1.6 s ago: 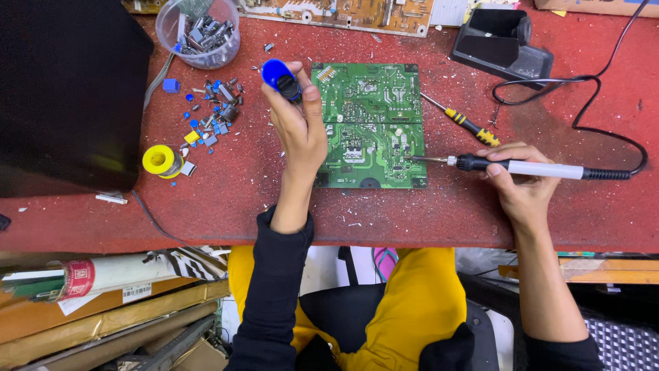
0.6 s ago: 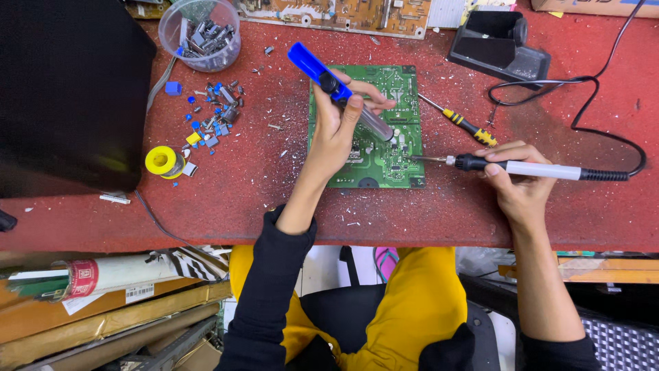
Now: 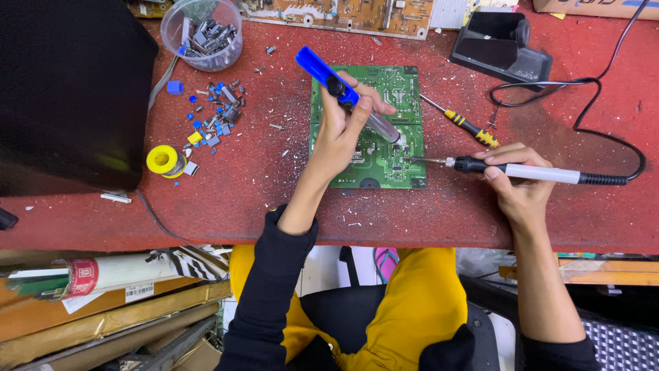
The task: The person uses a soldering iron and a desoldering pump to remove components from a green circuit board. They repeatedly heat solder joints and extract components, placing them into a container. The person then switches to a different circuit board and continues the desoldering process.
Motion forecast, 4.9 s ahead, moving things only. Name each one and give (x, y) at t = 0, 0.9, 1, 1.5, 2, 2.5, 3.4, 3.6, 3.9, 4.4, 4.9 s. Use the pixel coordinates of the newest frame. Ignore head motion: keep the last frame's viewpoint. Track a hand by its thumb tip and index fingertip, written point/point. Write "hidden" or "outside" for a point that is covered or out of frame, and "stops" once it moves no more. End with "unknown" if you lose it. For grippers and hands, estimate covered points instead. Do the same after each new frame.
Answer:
blue and silver desoldering pump: (352, 99) (364, 97) (372, 102) (377, 105) (371, 103) (325, 93) (328, 93) (319, 91) (317, 91) (312, 90) (317, 91)
white and black soldering iron: (517, 170) (538, 163) (539, 162) (541, 163) (536, 164) (516, 167) (491, 189) (494, 158) (481, 141) (515, 145) (497, 211)
left hand: (365, 101)/(357, 86) (367, 104)/(376, 86) (378, 112)/(385, 93) (386, 117)/(391, 98) (382, 114)/(390, 91) (342, 100)/(335, 80) (345, 102)/(340, 84) (337, 100)/(333, 82) (333, 99)/(331, 80) (328, 96)/(325, 79) (335, 95)/(332, 79)
right hand: (486, 166)/(492, 163) (514, 154)/(519, 154) (517, 154)/(520, 154) (518, 154)/(521, 153) (515, 156)/(517, 154) (488, 163)/(491, 159) (448, 178)/(454, 179) (450, 170)/(453, 163) (445, 166)/(436, 152) (470, 146)/(472, 143) (468, 193)/(476, 195)

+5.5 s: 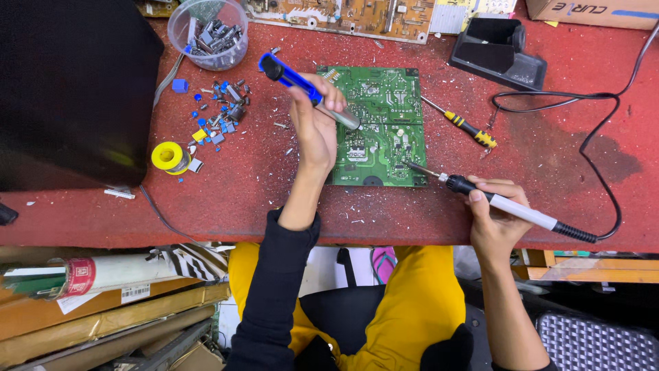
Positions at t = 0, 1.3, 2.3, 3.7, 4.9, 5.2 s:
blue and silver desoldering pump: (313, 94) (317, 92) (366, 105) (316, 96) (306, 101) (268, 159)
white and black soldering iron: (498, 202) (482, 203) (499, 200) (496, 197) (559, 235) (646, 222)
left hand: (288, 90)/(325, 88) (315, 88)/(317, 77) (374, 110)/(380, 93) (333, 94)/(330, 86) (319, 97)/(302, 86) (277, 146)/(262, 145)
right hand: (473, 188)/(481, 190) (472, 190)/(475, 192) (479, 191)/(488, 193) (478, 188)/(487, 189) (497, 185)/(499, 187) (546, 164)/(549, 162)

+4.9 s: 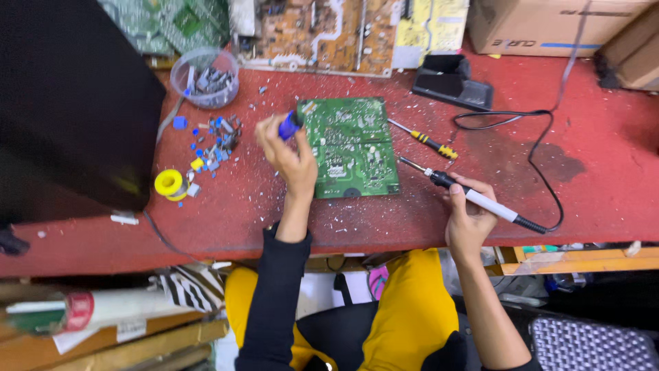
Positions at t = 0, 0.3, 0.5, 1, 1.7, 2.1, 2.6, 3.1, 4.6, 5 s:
blue and silver desoldering pump: (288, 127) (261, 176) (266, 171) (284, 168) (289, 165) (283, 166) (235, 179) (240, 181) (246, 178) (245, 176)
white and black soldering iron: (474, 196) (509, 176) (547, 123) (522, 74) (506, 62) (492, 59) stops
green and brown circuit board: (348, 145) (348, 145) (348, 145) (348, 145) (348, 145) (348, 145) (348, 145) (342, 143) (363, 156) (351, 170)
left hand: (298, 124)/(283, 116) (268, 165)/(255, 165) (277, 165)/(260, 160) (293, 165)/(280, 159) (304, 163)/(296, 154) (298, 165)/(289, 154) (222, 172)/(226, 162) (223, 170)/(235, 162) (231, 165)/(244, 160) (231, 163)/(244, 158)
right hand: (456, 182)/(459, 184) (496, 162)/(499, 160) (539, 105)/(541, 106) (506, 62)/(510, 68) (504, 62)/(523, 63) (512, 78)/(527, 71) (363, 219)/(357, 197) (360, 189)/(358, 185) (370, 103)/(367, 98) (353, 122)/(350, 119)

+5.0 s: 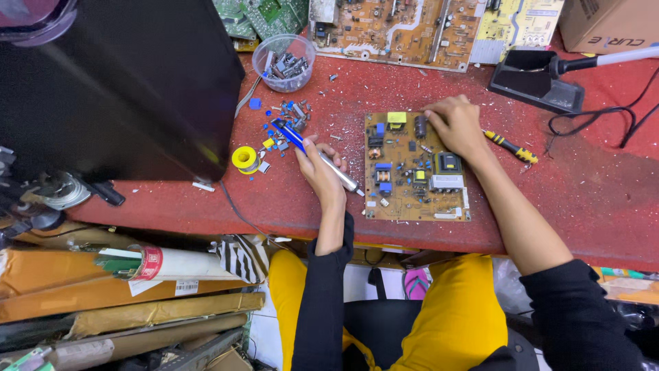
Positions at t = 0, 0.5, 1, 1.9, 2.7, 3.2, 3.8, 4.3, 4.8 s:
blue and silver desoldering pump: (316, 156) (317, 153) (342, 127) (346, 126) (346, 126) (347, 125) (351, 124) stops
left hand: (305, 141)/(317, 138) (310, 139)/(319, 136) (391, 158)/(347, 125) (379, 159)/(346, 122) (379, 156)/(347, 121) (379, 157)/(347, 122) (382, 155)/(349, 119) stops
right hand: (428, 115)/(425, 111) (450, 144)/(445, 134) (432, 164)/(434, 155) (427, 206)/(427, 196) (425, 205)/(426, 201) (426, 205)/(429, 200) (434, 188)/(431, 187) (397, 194)/(400, 189) (376, 193)/(378, 193)

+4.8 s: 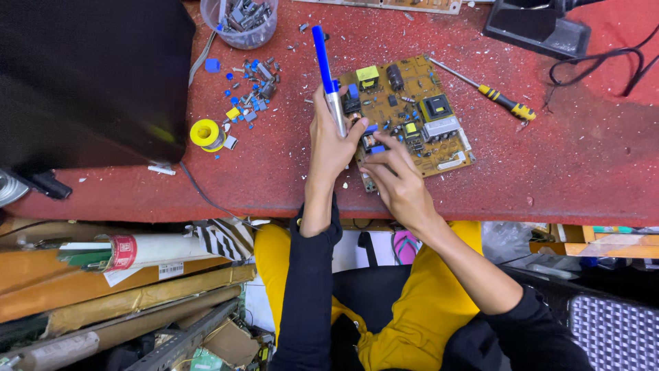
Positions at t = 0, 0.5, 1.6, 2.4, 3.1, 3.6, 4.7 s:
left hand: (364, 122)/(329, 81) (369, 121)/(335, 80) (369, 122)/(334, 80) (366, 123)/(328, 83) (363, 122)/(328, 88) (364, 117)/(328, 83) (388, 133)/(330, 81)
right hand: (360, 167)/(361, 167) (367, 163)/(369, 161) (456, 149)/(456, 151) (459, 142)/(460, 135) (381, 99)/(383, 97) (380, 92)/(385, 90) (442, 73)/(444, 72)

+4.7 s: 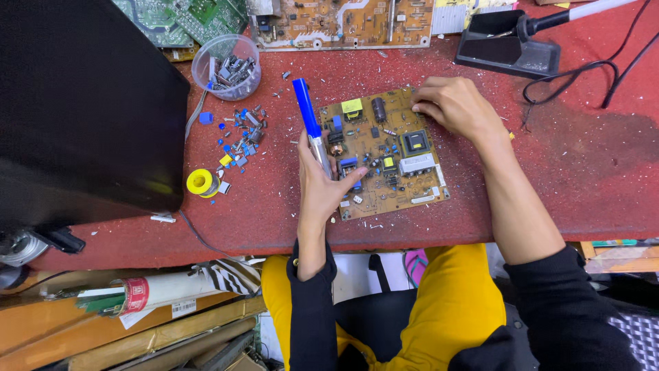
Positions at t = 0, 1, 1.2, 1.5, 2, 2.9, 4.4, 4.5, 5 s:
blue and silver desoldering pump: (313, 131) (310, 130) (323, 130) (328, 116) (320, 109) (312, 107) (315, 111) (314, 111) (307, 109)
left hand: (364, 170)/(306, 127) (339, 158)/(307, 138) (342, 159)/(319, 138) (338, 149)/(322, 122) (336, 144)/(315, 117) (333, 138)/(308, 114) (328, 136)/(308, 115) (327, 134)/(308, 115) (317, 131)/(297, 112)
right hand: (414, 107)/(415, 106) (395, 102)/(392, 96) (371, 121)/(365, 101) (376, 116)/(369, 95) (377, 113)/(373, 95) (379, 116)/(372, 95) (404, 88)/(398, 75) (407, 89)/(400, 78) (388, 107)/(380, 93)

